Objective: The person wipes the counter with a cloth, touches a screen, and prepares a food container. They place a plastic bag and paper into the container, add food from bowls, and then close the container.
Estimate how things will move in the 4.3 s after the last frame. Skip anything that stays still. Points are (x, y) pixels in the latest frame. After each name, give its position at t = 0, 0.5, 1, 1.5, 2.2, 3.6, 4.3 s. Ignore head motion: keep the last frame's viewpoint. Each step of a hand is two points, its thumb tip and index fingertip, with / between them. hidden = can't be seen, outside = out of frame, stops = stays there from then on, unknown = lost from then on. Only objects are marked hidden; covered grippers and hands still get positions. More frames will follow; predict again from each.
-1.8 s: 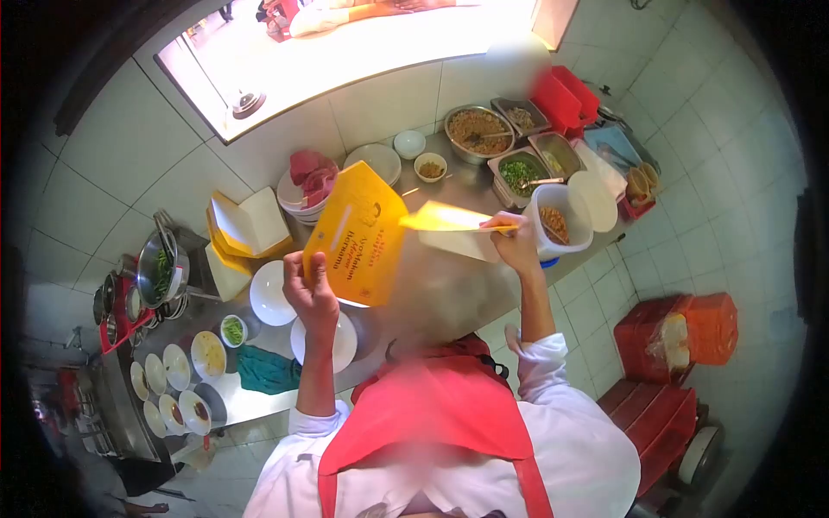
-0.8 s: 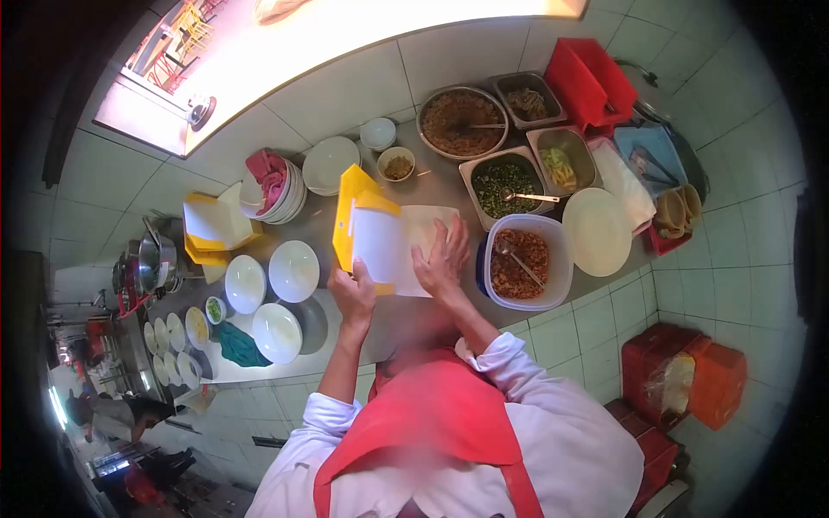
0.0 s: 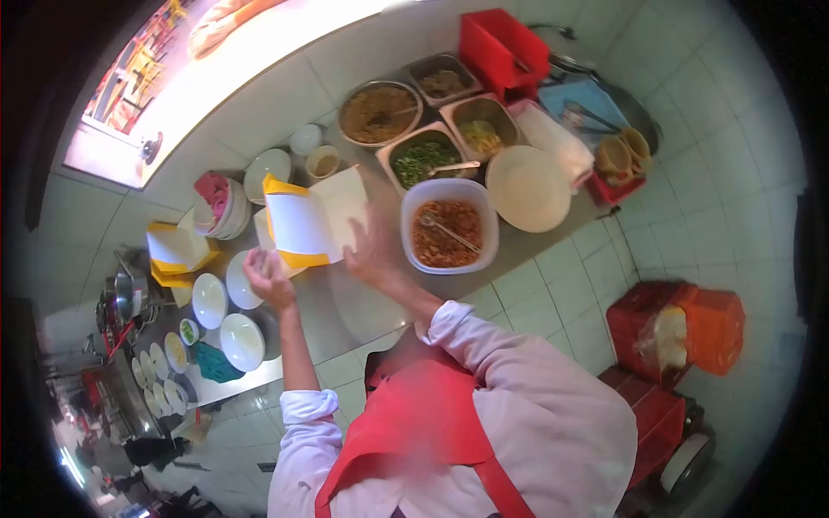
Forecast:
red-printed pack of plastic bags: (571, 120) (571, 120) (571, 120) (581, 117) (632, 152) (634, 139) (606, 126)
left hand: (275, 248)/(260, 245) (354, 373)/(336, 374) (454, 330)/(452, 328) (559, 248)/(558, 248) (612, 164)/(600, 150) (612, 156)/(605, 152) (599, 129)/(577, 117)
right hand: (354, 241)/(363, 214) (500, 304)/(497, 300) (566, 110)/(564, 104) (574, 112)/(567, 107) (626, 140)/(623, 137) (623, 110)/(621, 109) (656, 79)/(654, 77)

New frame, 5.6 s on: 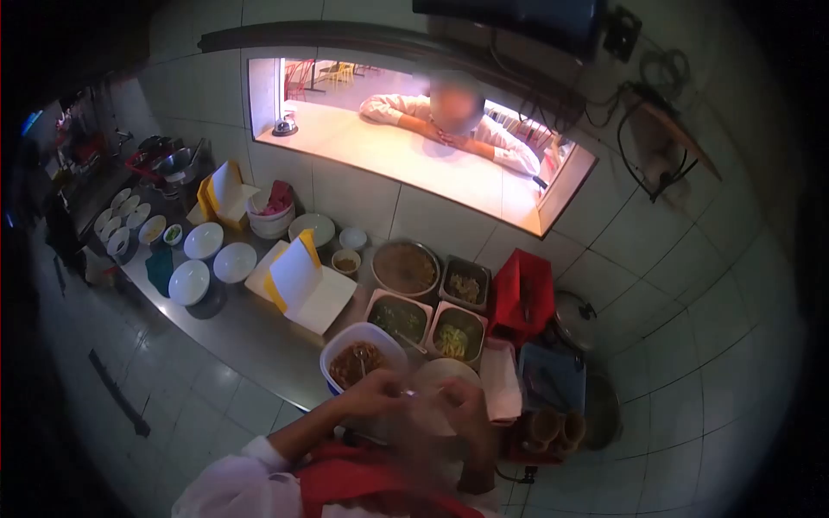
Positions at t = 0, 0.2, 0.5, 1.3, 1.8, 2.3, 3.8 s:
small clear plastic bag: (414, 392) (362, 384) (339, 367) (327, 366) (334, 364) (330, 374) (324, 374)
left hand: (414, 400)/(411, 394) (357, 384)/(354, 385) (317, 343)/(320, 352) (333, 378)/(317, 375) (331, 366)/(331, 369) (323, 356)/(328, 366) (324, 350)/(328, 347)
right hand: (436, 393)/(441, 380) (389, 400)/(394, 385) (393, 388)/(395, 381) (328, 382)/(341, 379) (345, 372)/(347, 369) (338, 379)/(341, 350) (328, 385)/(321, 355)

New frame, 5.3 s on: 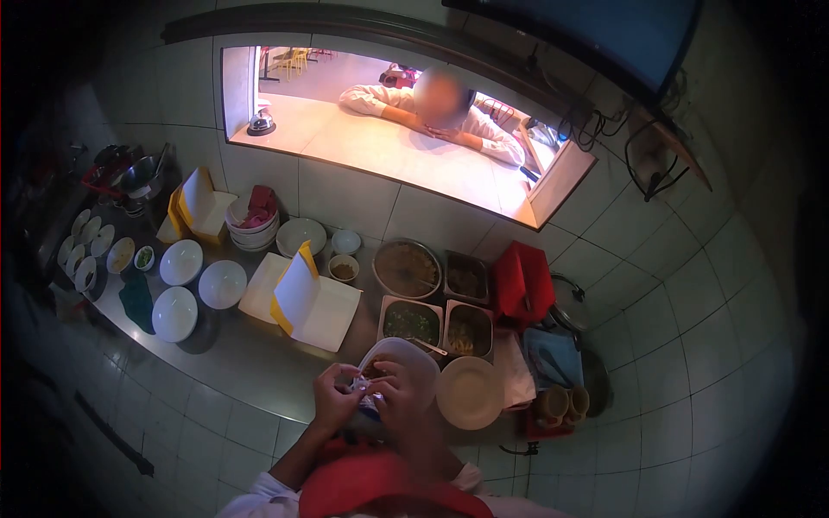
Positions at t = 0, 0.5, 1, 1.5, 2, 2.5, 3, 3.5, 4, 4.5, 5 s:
small clear plastic bag: (363, 390) (361, 368) (326, 348) (274, 392) (270, 379) (268, 380) (269, 380) (287, 380) (285, 378) (271, 368) (271, 374)
left hand: (364, 383)/(357, 371) (362, 358)/(363, 354) (321, 337)/(324, 335) (268, 366)/(276, 371) (263, 354)/(283, 356) (262, 357)/(281, 355) (264, 358)/(283, 354) (276, 367)/(291, 360) (277, 371)/(289, 359) (269, 362)/(287, 353) (263, 365)/(286, 354)
right hand: (375, 392)/(371, 386) (366, 376)/(363, 363) (372, 362)/(368, 350) (399, 333)/(399, 319) (545, 171)/(540, 145) (524, 55)/(525, 11) (507, 89)/(505, 47) (483, 111)/(491, 76) (467, 128)/(478, 78) (531, 6)/outside outside

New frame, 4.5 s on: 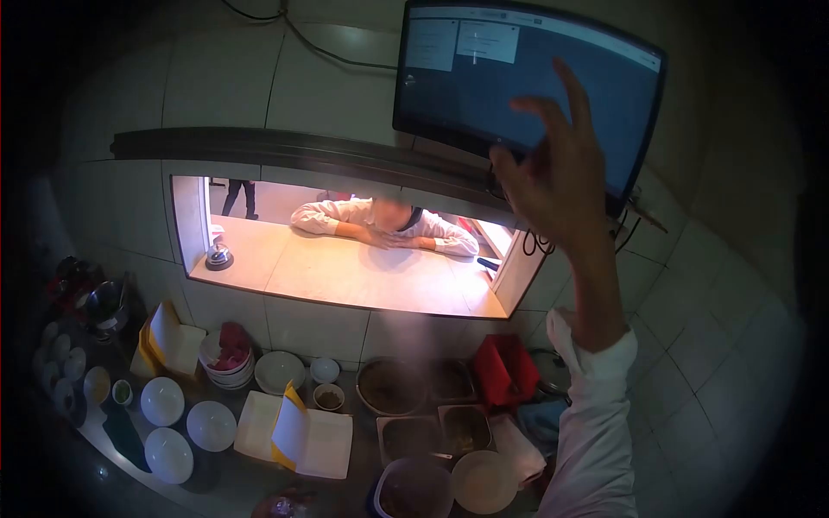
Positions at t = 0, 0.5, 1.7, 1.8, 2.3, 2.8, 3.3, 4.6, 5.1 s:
right hand: (503, 151)/(519, 107) (464, 73)/(488, 42) (434, 169)/(453, 123) (436, 178)/(454, 129) (449, 253)/(465, 193) (521, 233)/(543, 186) (541, 219)/(565, 179) (570, 196)/(594, 165) (574, 172)/(598, 145)

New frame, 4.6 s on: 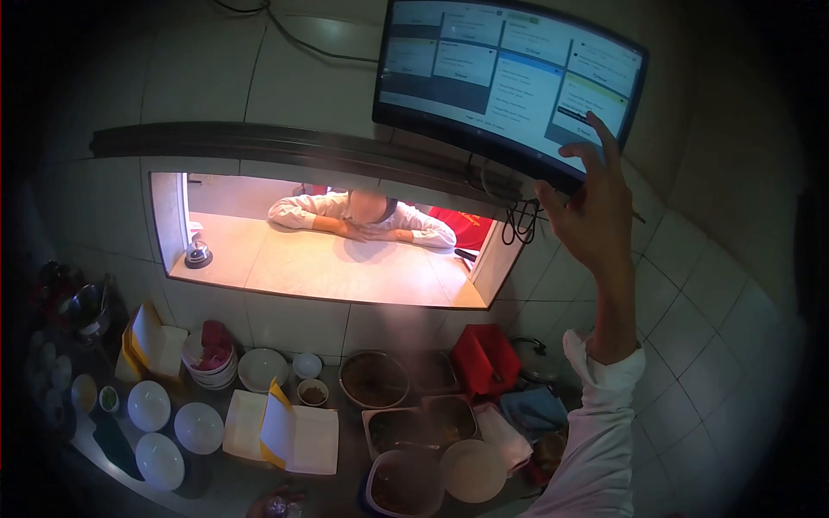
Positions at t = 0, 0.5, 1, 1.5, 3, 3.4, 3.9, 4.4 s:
right hand: (549, 184)/(572, 155) (553, 161)/(576, 136) (529, 200)/(551, 161) (539, 169)/(564, 140) (514, 120)/(538, 91) (507, 148)/(532, 106) (491, 121)/(519, 90) (489, 132)/(517, 104)

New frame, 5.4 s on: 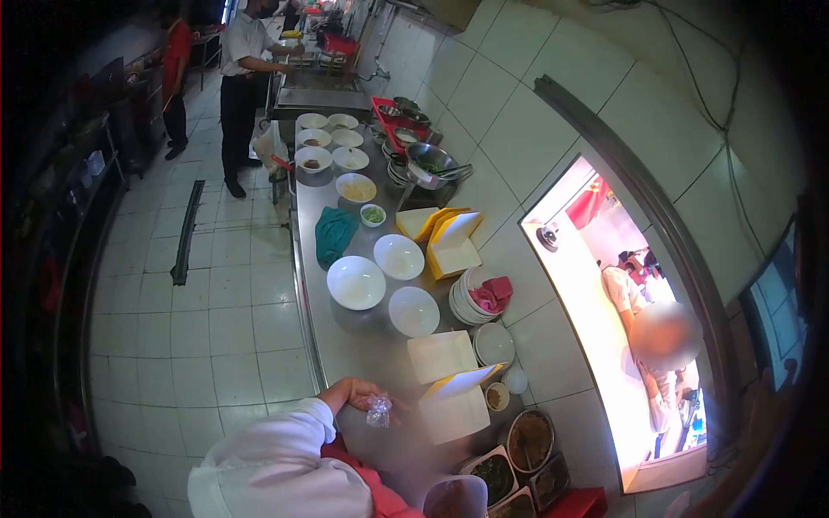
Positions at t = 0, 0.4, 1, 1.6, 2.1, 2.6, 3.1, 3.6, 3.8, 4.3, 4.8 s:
small clear plastic bag: (378, 412) (378, 411) (377, 407) (376, 407) (374, 406) (377, 412) (357, 456) outside outside outside outside
left hand: (383, 394)/(401, 405) (384, 390)/(403, 405) (380, 401)/(404, 404) (380, 403)/(402, 406) (379, 395)/(399, 403) (377, 405)/(382, 399) (359, 439)/(363, 443) outside outside stops

